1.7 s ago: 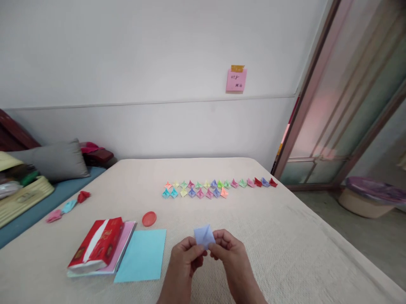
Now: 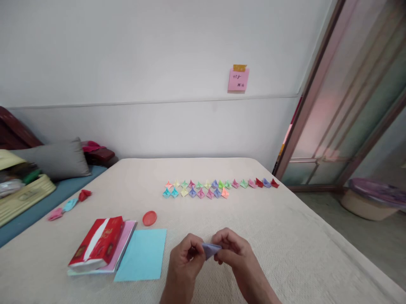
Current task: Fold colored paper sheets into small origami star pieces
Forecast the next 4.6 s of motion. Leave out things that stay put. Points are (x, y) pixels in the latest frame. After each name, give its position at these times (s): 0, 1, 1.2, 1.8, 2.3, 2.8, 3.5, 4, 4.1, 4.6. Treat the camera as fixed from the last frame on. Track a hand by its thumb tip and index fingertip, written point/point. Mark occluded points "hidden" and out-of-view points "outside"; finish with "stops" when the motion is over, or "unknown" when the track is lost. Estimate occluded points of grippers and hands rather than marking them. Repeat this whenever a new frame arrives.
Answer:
lavender folded origami paper: (211, 249) (204, 249) (204, 249) (207, 256) (205, 244) (205, 244) (206, 245) (209, 246) (208, 246) (211, 253)
left hand: (206, 251)/(202, 257) (210, 249)/(203, 242) (210, 248)/(207, 251) (206, 244)/(206, 254) (208, 249)/(207, 255) (207, 248)/(206, 253) (208, 247)/(208, 255) (210, 248)/(211, 257) (209, 247)/(209, 257) (209, 245)/(208, 250)
right hand: (219, 256)/(214, 249) (214, 247)/(210, 257) (213, 247)/(210, 259) (211, 249)/(213, 263) (214, 244)/(215, 253) (216, 246)/(218, 254) (215, 250)/(213, 250) (213, 252)/(217, 253) (211, 253)/(215, 255) (215, 256)/(214, 259)

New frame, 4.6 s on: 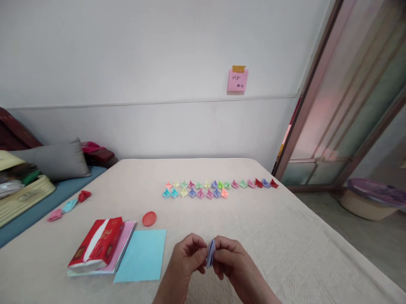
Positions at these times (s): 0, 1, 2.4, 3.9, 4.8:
left hand: (208, 245)/(208, 250) (210, 254)/(205, 255) (208, 251)/(204, 251) (206, 248)/(200, 249) (203, 249)/(203, 252)
right hand: (214, 255)/(214, 259) (211, 255)/(212, 255) (210, 254)/(211, 252) (208, 249)/(209, 246) (212, 259)/(212, 262)

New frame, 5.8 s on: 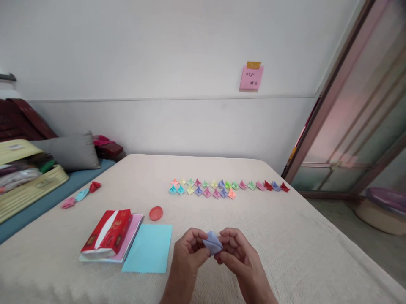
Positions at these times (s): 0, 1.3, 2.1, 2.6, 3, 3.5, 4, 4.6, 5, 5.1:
left hand: (212, 249)/(208, 240) (214, 249)/(218, 250) (214, 251)/(212, 248) (211, 248)/(208, 243) (212, 249)/(208, 240) (213, 246)/(205, 235) (210, 243)/(211, 250) (212, 243)/(211, 242) (211, 247)/(207, 246) (212, 247)/(208, 247)
right hand: (219, 253)/(220, 239) (225, 248)/(227, 252) (222, 251)/(214, 256) (219, 243)/(224, 259) (216, 248)/(217, 256) (214, 244)/(218, 254) (216, 243)/(213, 240) (218, 243)/(216, 251) (213, 249)/(210, 250) (214, 248)/(212, 249)

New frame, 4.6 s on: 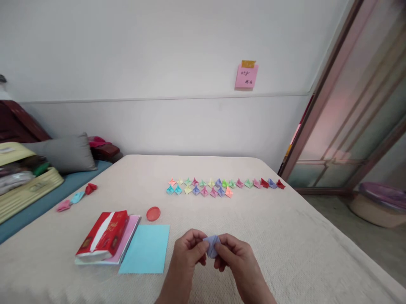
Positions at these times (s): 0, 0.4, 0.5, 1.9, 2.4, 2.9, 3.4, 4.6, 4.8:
lavender folded origami paper: (212, 246) (209, 247) (209, 248) (207, 246) (206, 247) (206, 254) (207, 246) (213, 249) (213, 251)
left hand: (208, 242)/(207, 241) (207, 246)/(203, 244) (208, 246)/(204, 245) (205, 246)/(204, 237) (211, 248)/(208, 257) (203, 240)/(202, 257) (211, 247)/(207, 261) (206, 237)/(214, 245) (211, 253)/(213, 249)
right hand: (213, 242)/(212, 249) (209, 247)/(206, 248) (209, 247)/(207, 248) (213, 245)/(211, 252) (213, 247)/(213, 262) (210, 249)/(214, 266) (213, 245)/(217, 263) (214, 249)/(217, 255) (214, 252)/(216, 257)

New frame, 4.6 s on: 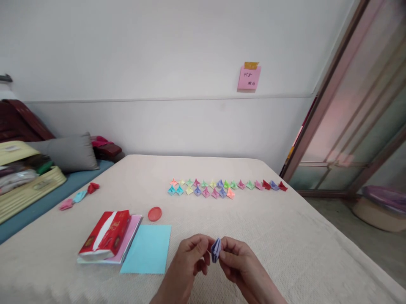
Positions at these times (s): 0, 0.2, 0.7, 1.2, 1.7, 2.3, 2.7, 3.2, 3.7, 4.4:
lavender folded origami paper: (216, 250) (215, 253) (213, 252) (214, 252) (215, 245) (208, 245) (207, 246) (210, 244) stops
left hand: (209, 238)/(217, 246) (214, 255)/(216, 250) (213, 256)/(211, 253) (211, 255)/(213, 252) (218, 256)/(218, 251) (206, 241)/(205, 247) (207, 244)/(204, 248) (205, 241)/(206, 236) (202, 243)/(209, 244) (207, 235)/(205, 235)
right hand: (217, 250)/(219, 256) (216, 253)/(219, 258) (217, 261)/(215, 250) (216, 249)/(218, 250) (219, 248)/(223, 250) (219, 252)/(210, 246) (218, 248)/(212, 253) (222, 242)/(220, 250) stops

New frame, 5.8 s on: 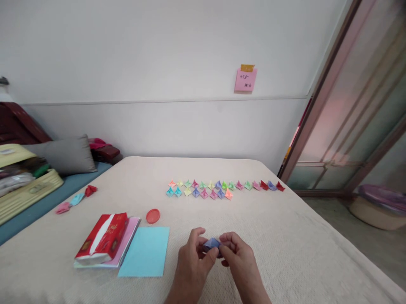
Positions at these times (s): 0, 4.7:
lavender folded origami paper: (213, 245) (218, 202)
left hand: (213, 246)/(208, 232) (147, 236)/(149, 229)

